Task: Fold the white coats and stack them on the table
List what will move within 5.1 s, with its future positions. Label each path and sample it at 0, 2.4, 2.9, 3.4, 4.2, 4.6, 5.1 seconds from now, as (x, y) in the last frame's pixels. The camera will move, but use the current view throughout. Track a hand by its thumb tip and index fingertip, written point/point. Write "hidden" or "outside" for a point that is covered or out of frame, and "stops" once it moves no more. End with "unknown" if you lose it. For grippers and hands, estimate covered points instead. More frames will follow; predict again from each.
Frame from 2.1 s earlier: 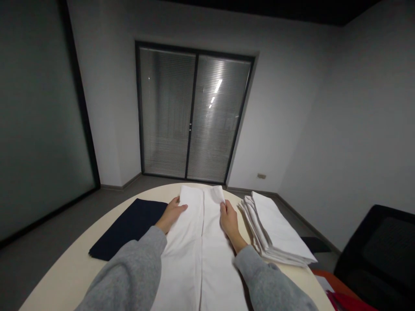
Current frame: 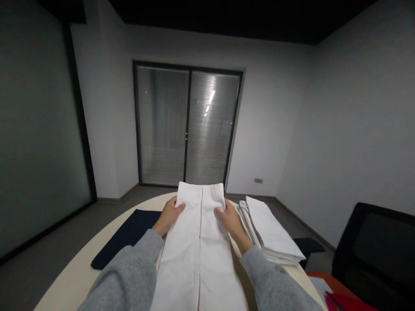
white coat: (200, 251) outside outside outside outside outside outside
left hand: (187, 204)/(186, 199) outside (168, 272)/(167, 261) (165, 278)/(175, 272) (203, 305)/(198, 267) outside/(203, 289) outside
right hand: (218, 210)/(216, 201) outside outside/(189, 276) outside/(199, 276) (197, 267)/(197, 246) (198, 260)/(198, 253) (197, 256)/(202, 254)

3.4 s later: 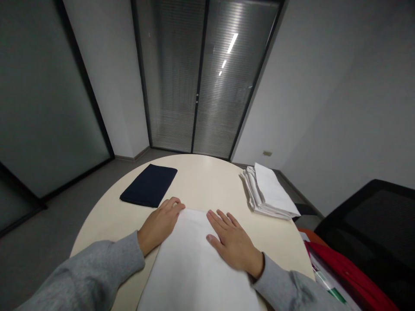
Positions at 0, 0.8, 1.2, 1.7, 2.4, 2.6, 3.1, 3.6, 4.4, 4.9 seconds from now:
white coat: (193, 266) (201, 259) (208, 249) (206, 250) (209, 258) (209, 254) (212, 235) (202, 241) (211, 226) (204, 229)
left hand: (179, 213)/(187, 210) (209, 232)/(205, 210) (203, 258)/(209, 223) (208, 285)/(221, 245) outside/(235, 287) (209, 301)/(235, 292) (207, 256)/(215, 228) (200, 261)/(210, 243) (197, 255)/(205, 239) (212, 212)/(218, 201)
right hand: (208, 237)/(207, 215) (205, 210)/(205, 197) (206, 205)/(206, 201) (205, 203)/(209, 203) (226, 225)/(223, 215) (231, 226)/(226, 217) (226, 225)/(225, 226) (239, 266)/(235, 267) (207, 232)/(205, 209) (205, 224)/(204, 206)

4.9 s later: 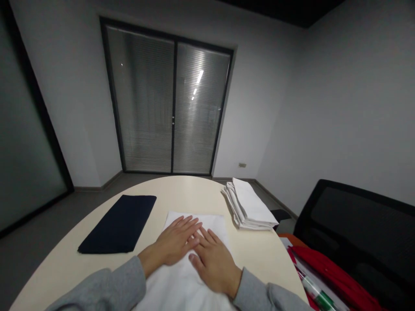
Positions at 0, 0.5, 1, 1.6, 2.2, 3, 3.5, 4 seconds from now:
white coat: (191, 263) (193, 276) (190, 279) (186, 279) (186, 266) (182, 274) (183, 277) (187, 260)
left hand: (198, 240)/(203, 225) (190, 237)/(190, 218) (177, 217)/(173, 203) (177, 214)/(177, 198) (212, 300)/(207, 253) outside/(189, 273) outside/(184, 281) (181, 281)/(187, 242)
right hand: (191, 257)/(188, 235) (209, 239)/(215, 223) (211, 240)/(212, 223) (192, 233)/(188, 220) (186, 223)/(184, 220) (231, 286)/(206, 266) (235, 296)/(215, 264) (210, 215)/(211, 216)

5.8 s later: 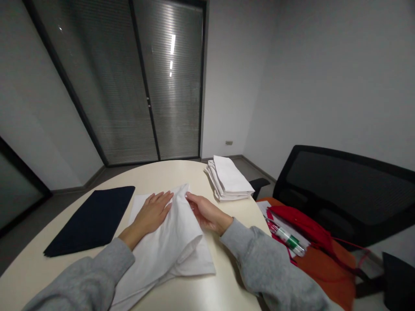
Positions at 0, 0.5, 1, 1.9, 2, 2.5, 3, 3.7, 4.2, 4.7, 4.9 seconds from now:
white coat: (165, 239) (169, 241) (169, 240) (167, 242) (167, 242) (164, 239) (160, 236) (168, 236) (153, 258) (159, 263) (159, 262)
left hand: (170, 204)/(173, 195) (173, 206)/(174, 197) (172, 206)/(174, 197) (168, 208)/(172, 198) (167, 208)/(172, 197) (166, 289)/(181, 246) (160, 297)/(180, 250) unknown
right hand: (184, 194)/(179, 204) (189, 209)/(195, 218) (193, 204)/(196, 211) (165, 212)/(170, 197) (165, 213)/(170, 197) (172, 208)/(172, 198) (163, 205)/(156, 198) (170, 201)/(167, 196) (165, 256)/(163, 253) (203, 267)/(178, 263) (209, 268)/(178, 263)

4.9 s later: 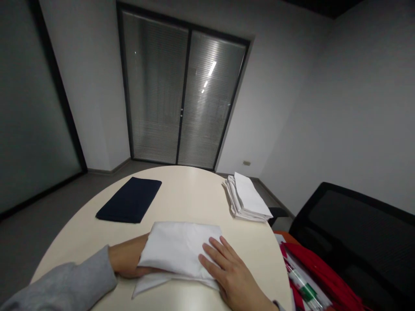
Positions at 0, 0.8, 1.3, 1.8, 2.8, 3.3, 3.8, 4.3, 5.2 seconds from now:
white coat: (184, 251) (186, 251) (185, 253) (188, 258) (254, 212) (247, 191) (246, 189) (249, 192) (249, 192)
navy blue garment: (130, 200) (130, 200) (130, 200) (130, 200) (130, 200) (130, 200) (130, 200) (132, 198) (164, 223)
left hand: (164, 265)/(173, 261) (194, 252)/(204, 229) (180, 256)/(189, 229) (165, 280)/(177, 225) (160, 242)/(170, 218) (161, 246)/(172, 220) (159, 245)/(171, 228) (137, 214)/(138, 201) (144, 214)/(142, 211)
right hand: (222, 274)/(198, 258) (189, 243)/(195, 213) (192, 247)/(197, 223) (190, 245)/(189, 226) (255, 194)/(249, 182) (251, 181)/(251, 182) (251, 181)/(256, 178) (175, 224)/(169, 213) (181, 211)/(186, 202)

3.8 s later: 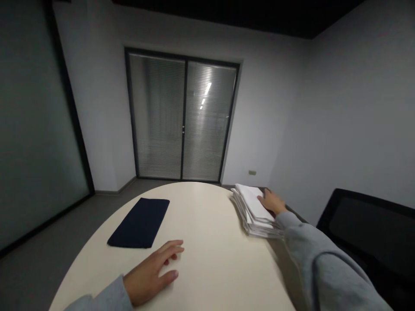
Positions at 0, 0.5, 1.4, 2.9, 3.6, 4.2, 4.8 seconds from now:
navy blue garment: (141, 222) (142, 222) (175, 247) (184, 256) (182, 266) (184, 236) (179, 284)
left hand: (174, 273)/(184, 252) (148, 238)/(148, 224) (155, 238)/(153, 235) (175, 222)/(171, 210) (164, 218)/(161, 207) (164, 205)/(161, 179) (180, 277)/(184, 244)
right hand: (260, 194)/(264, 190) (188, 248)/(181, 235) (192, 232)/(196, 221) (189, 230)/(192, 215) (200, 223)/(207, 207) (225, 219)/(229, 206) unknown

